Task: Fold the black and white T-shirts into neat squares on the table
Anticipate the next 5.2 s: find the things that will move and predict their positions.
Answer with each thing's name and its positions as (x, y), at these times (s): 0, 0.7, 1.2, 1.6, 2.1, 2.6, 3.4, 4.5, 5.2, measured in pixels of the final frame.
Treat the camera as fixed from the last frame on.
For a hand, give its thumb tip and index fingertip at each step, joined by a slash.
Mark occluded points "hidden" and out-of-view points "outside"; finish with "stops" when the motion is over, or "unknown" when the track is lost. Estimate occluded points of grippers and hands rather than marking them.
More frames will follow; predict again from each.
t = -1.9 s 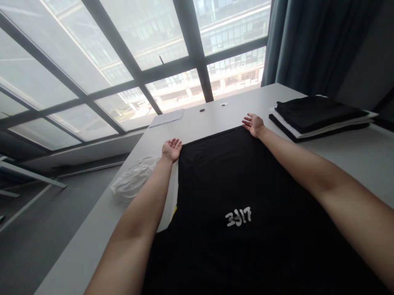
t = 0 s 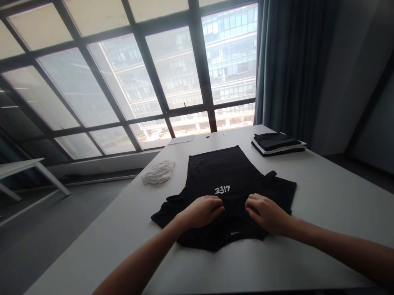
left hand: (224, 209)/(222, 214) (252, 200)/(253, 187) unknown
right hand: (248, 208)/(248, 212) (279, 177)/(280, 175) (282, 180)/(283, 179) (274, 168)/(269, 165) (262, 175)/(258, 174) (255, 171)/(254, 169) (254, 172)/(253, 171) (262, 157)/(252, 166) (257, 174)/(260, 175)

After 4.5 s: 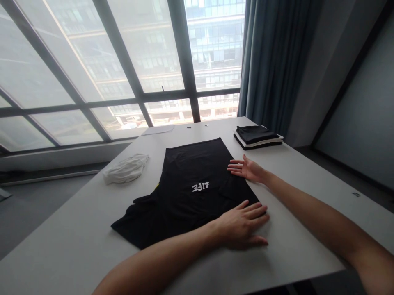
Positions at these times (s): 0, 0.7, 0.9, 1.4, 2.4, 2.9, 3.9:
left hand: (269, 247)/(274, 216) (269, 248)/(275, 224) (258, 212)/(262, 198) (247, 203)/(242, 185) (256, 221)/(259, 203) stops
right hand: (242, 153)/(232, 161) (237, 169)/(239, 170) (240, 162)/(238, 162) (236, 166)/(230, 157) (241, 159)/(229, 166) (242, 159)/(231, 166) (253, 150)/(240, 153)

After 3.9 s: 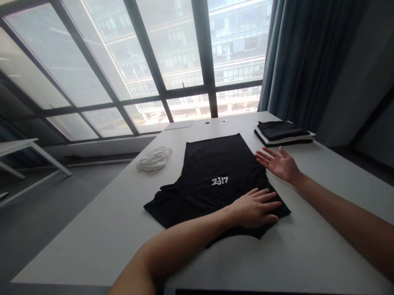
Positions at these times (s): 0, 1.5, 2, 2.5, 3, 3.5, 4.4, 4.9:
left hand: (279, 221)/(284, 204) (267, 205)/(273, 192) (154, 196)/(151, 192) (151, 211)/(150, 208) (152, 199)/(151, 193) (189, 200)/(196, 189) (166, 232)/(165, 220) (159, 233)/(163, 225)
right hand: (278, 147)/(263, 149) (260, 154)/(248, 159) (207, 161)/(203, 165) (166, 186)/(168, 189) (173, 185)/(174, 187) (178, 180)/(186, 181) (188, 180)/(187, 180) (187, 179)/(187, 177)

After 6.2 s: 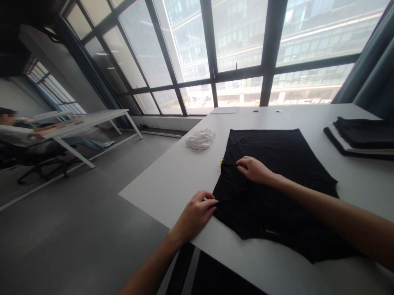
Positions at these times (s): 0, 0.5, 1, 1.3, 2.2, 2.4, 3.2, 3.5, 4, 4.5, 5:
left hand: (215, 208)/(221, 204) (214, 210)/(224, 208) (216, 212)/(226, 208) (214, 176)/(218, 172) (219, 166)/(219, 167) (220, 166)/(222, 164) (201, 170)/(208, 174) (210, 160)/(216, 160) (216, 162)/(216, 165) (218, 160)/(219, 161) (219, 158)/(220, 159)
right hand: (239, 168)/(236, 167) (224, 165)/(224, 164) (242, 148)/(238, 149) (281, 130)/(274, 132) (305, 162)/(300, 163) (305, 163)/(300, 164) (303, 166)/(298, 166) (304, 166)/(299, 166) (309, 166)/(303, 167) stops

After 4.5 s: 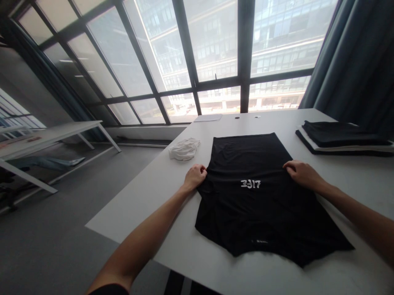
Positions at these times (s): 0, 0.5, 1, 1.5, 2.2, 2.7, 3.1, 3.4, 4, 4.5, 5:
left hand: (204, 171)/(206, 171) (205, 168)/(206, 169) (205, 163)/(211, 156) (202, 161)/(205, 154) (218, 176)/(220, 166) (220, 178)/(221, 170) (225, 177)/(227, 172) (219, 171)/(220, 168) (286, 193)/(285, 196) (314, 217)/(317, 207) (351, 287)/(364, 246)
right hand: (287, 168)/(283, 169) (288, 168)/(283, 168) (287, 168)/(282, 169) (286, 168)/(282, 170) (287, 176)/(281, 170) (327, 180)/(317, 173) (306, 172)/(298, 166) (301, 165)/(299, 163) (296, 171)/(296, 172) (299, 166)/(296, 168) (298, 170)/(295, 170)

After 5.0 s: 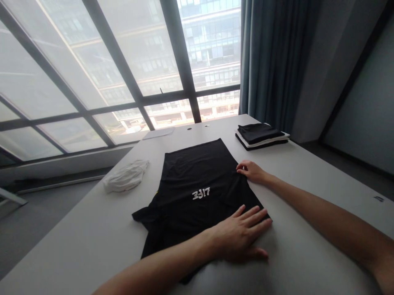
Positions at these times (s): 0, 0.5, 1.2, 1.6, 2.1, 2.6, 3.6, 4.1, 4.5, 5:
black T-shirt with white LIFE print: (201, 198) (205, 200) (202, 201) (201, 201) (208, 198) (206, 199) (206, 201) (205, 201) (204, 201) (210, 199)
left hand: (271, 262)/(275, 220) (141, 220)/(150, 204) (140, 200)/(146, 200) (142, 200)/(146, 200) (170, 193)/(171, 192) (165, 195)/(167, 187) (142, 281)/(141, 293) (136, 281)/(137, 291) (133, 275)/(135, 278) (166, 293)/(167, 245)
right hand: (238, 169)/(237, 170) (220, 172)/(219, 173) (166, 217)/(163, 217) (154, 228)/(157, 226) (182, 205)/(181, 198) (178, 217)/(171, 214) (170, 193)/(169, 193) (154, 203)/(157, 202) stops

